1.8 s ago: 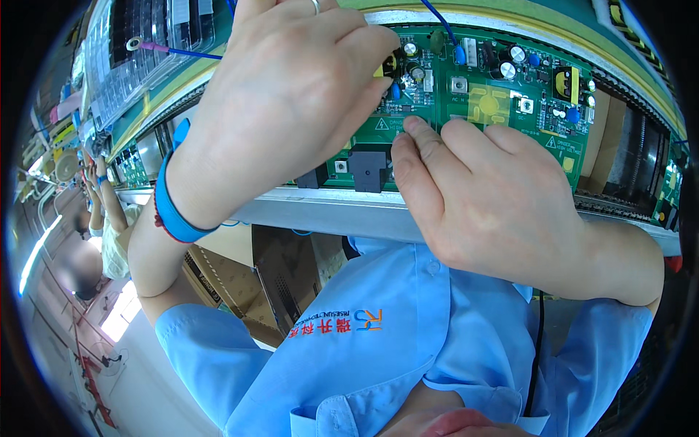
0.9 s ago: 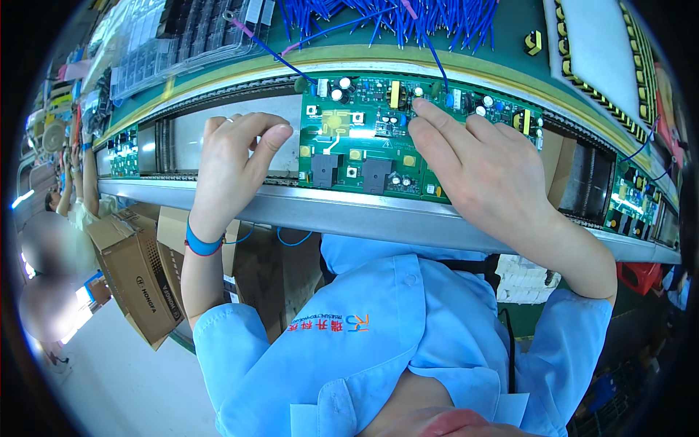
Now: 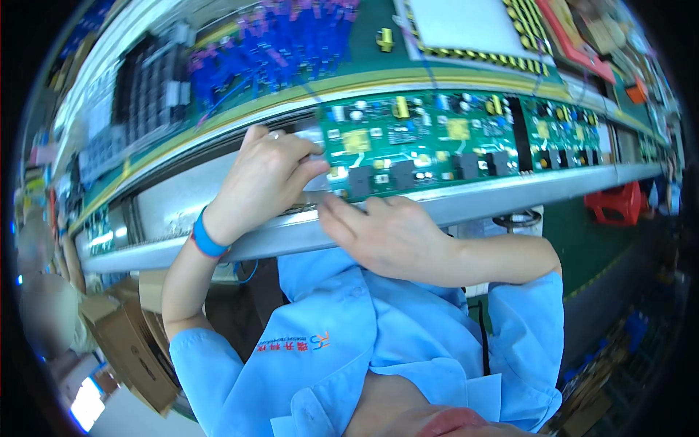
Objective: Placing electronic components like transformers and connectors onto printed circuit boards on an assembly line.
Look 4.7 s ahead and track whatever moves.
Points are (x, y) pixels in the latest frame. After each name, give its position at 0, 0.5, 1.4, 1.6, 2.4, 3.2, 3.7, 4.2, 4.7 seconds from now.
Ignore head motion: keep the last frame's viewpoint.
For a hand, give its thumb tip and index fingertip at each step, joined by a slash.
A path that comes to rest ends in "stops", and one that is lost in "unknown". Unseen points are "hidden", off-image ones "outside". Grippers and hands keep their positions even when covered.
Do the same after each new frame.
green circuit board panel: (421, 142) (441, 136) (534, 129) (529, 122) (532, 119) (520, 106) stops
green circuit board panel: (100, 229) (100, 229) (100, 229) (100, 229) (100, 229) (100, 229) (105, 226) (109, 223) (117, 241)
left hand: (314, 162)/(305, 157) (219, 96)/(218, 95) outside outside (91, 368)/(113, 315) (90, 160)/(128, 207) unknown
right hand: (352, 236)/(333, 211) (390, 198)/(374, 180) (500, 135)/(504, 125) (492, 131)/(498, 121) (503, 146)/(506, 134) (213, 287)/(224, 263) (282, 367)/(185, 330) (274, 133)/(245, 111) (272, 89)/(244, 63)

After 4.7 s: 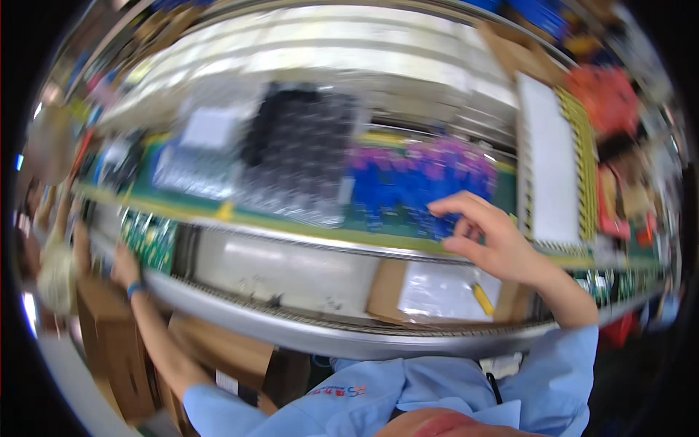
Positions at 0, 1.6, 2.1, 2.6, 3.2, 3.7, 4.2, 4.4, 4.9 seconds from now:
green circuit board panel: (147, 240) (425, 298) stops
yellow and black transformer: hidden hidden hidden (580, 162) (492, 278) stops
yellow and black transformer: hidden hidden hidden hidden (505, 282) (504, 283) (517, 279) (517, 281) (444, 292)
blue wire with ring terminal: hidden hidden hidden hidden hidden (452, 228) (449, 242) (447, 248) (443, 262)
blue wire with ring terminal: hidden hidden hidden hidden hidden (429, 224) (449, 218) (458, 216) (482, 209)
left hand: (125, 247)/(121, 244) (305, 115)/(312, 97) (407, 163)/(419, 159) (425, 203)/(434, 202) (462, 165)/(466, 151) (452, 243)/(455, 234) (456, 251)/(455, 248) (447, 268)/(443, 264) (464, 248)/(478, 237)
right hand: (452, 246)/(439, 211) (566, 107)/(568, 93) (570, 110)/(570, 94) (590, 175)/(575, 154) (494, 288)/(495, 271) (496, 289)/(495, 271) (504, 287)/(505, 273) (504, 289)/(505, 275) (453, 299)/(442, 279)

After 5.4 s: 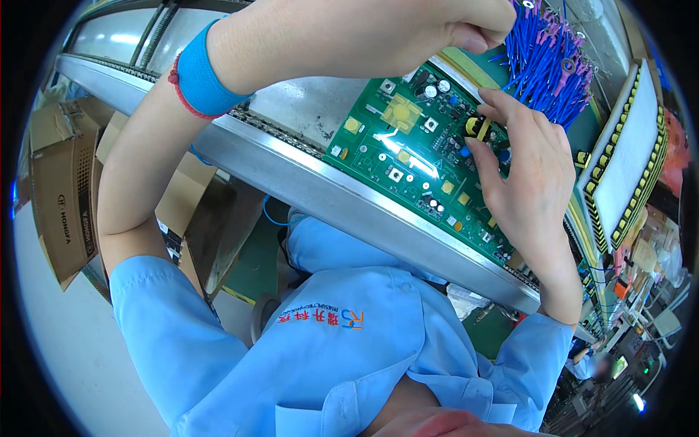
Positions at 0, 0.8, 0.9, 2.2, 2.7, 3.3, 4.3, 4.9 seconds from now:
black box relay: hidden hidden hidden hidden hidden hidden (448, 182) (421, 178)
black box relay: hidden hidden hidden hidden hidden (633, 82) (549, 275) (521, 271)
black box relay: hidden hidden hidden hidden outside (630, 91) (546, 256) (523, 251)
left hand: (475, 31)/(474, 37) (432, 54)/(424, 44) (413, 57)/(422, 50) unknown
right hand: (484, 143)/(484, 95) (519, 177)/(529, 130) (523, 179)/(534, 135) unknown

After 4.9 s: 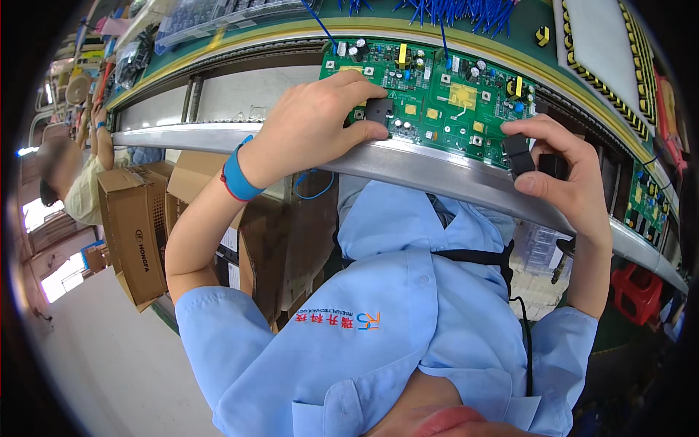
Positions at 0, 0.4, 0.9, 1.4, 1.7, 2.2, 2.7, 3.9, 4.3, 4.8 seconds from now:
green circuit board panel: (426, 96) (426, 96) (426, 96) (426, 96) (426, 96) (426, 96) (426, 96) (574, 152) (594, 169) (600, 160)
black box relay: hidden (338, 102) (324, 92) (343, 101) (341, 110) (332, 116) (332, 116) (332, 116) (332, 116) hidden
black box relay: (519, 155) (474, 135) (459, 135) (455, 131) (455, 131) (455, 131) (455, 131) (455, 131) (455, 131) hidden
black box relay: (552, 166) (516, 158) (526, 157) (535, 157) (552, 160) (551, 171) (512, 155) (604, 199) (604, 199) hidden
left hand: (377, 135)/(381, 94) (367, 121)/(376, 86) (325, 113)/(334, 70) (336, 123)/(342, 84) (337, 132)/(349, 90) (319, 109)/(327, 68) (317, 91)/(318, 76) (470, 108)/(472, 100) unknown
right hand: (510, 187)/(507, 130) (479, 158)/(474, 112) (465, 154)/(457, 118) (498, 177)/(501, 133) (544, 156)/(524, 126) (545, 176)/(531, 144) (508, 167)/(508, 122) (458, 184)/(449, 145) (504, 187)/(504, 165) (554, 177)/(549, 152)

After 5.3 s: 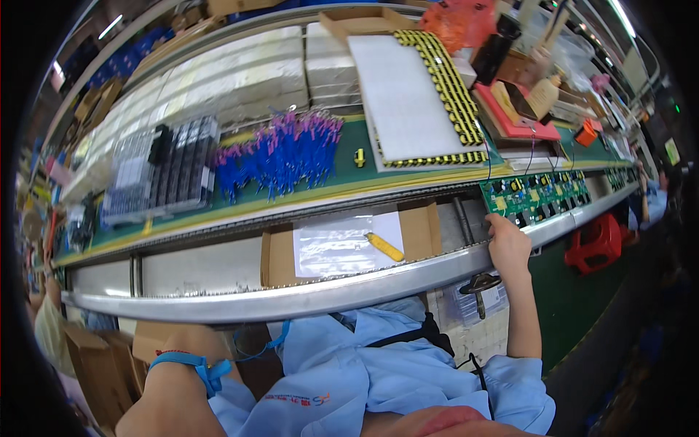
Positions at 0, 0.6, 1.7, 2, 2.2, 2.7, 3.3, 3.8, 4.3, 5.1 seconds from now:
green circuit board panel: (518, 200) (542, 192) stops
green circuit board panel: hidden (108, 273) (108, 273) (108, 273) (108, 273) (108, 273) (108, 273) (117, 275) (118, 274) (183, 258)
right hand: (498, 233)/(489, 218) (484, 148)/(479, 127) (487, 120)/(482, 105) (483, 122)/(476, 110) (491, 123)/(484, 110) (365, 165)/(350, 154) (386, 156)/(372, 141) (391, 158)/(377, 142) (377, 156)/(358, 147) (388, 158)/(368, 140)

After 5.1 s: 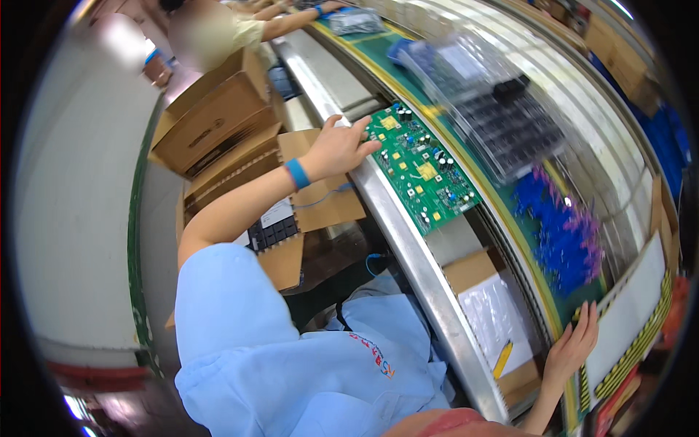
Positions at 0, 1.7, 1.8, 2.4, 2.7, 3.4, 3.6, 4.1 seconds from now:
green circuit board panel: (415, 162) (495, 311) stops
black box relay: hidden (513, 71) (512, 69) (564, 309) (505, 343) (494, 346) stops
black box relay: hidden hidden hidden (572, 327) (508, 366) hidden hidden hidden
left hand: (374, 147)/(364, 122) (464, 58)/(460, 46) (475, 65)/(471, 48) (504, 75)/(524, 55) (534, 94)/(547, 87) (460, 305)/(494, 296) (457, 307)/(486, 302) (452, 305)/(483, 301)
right hand: (575, 325)/(587, 302) (485, 84)/(494, 70) (502, 77)/(506, 68) (550, 321)/(565, 295) (495, 360)/(525, 324) (490, 358)/(507, 330) (483, 358)/(501, 331) (484, 357)/(500, 343)

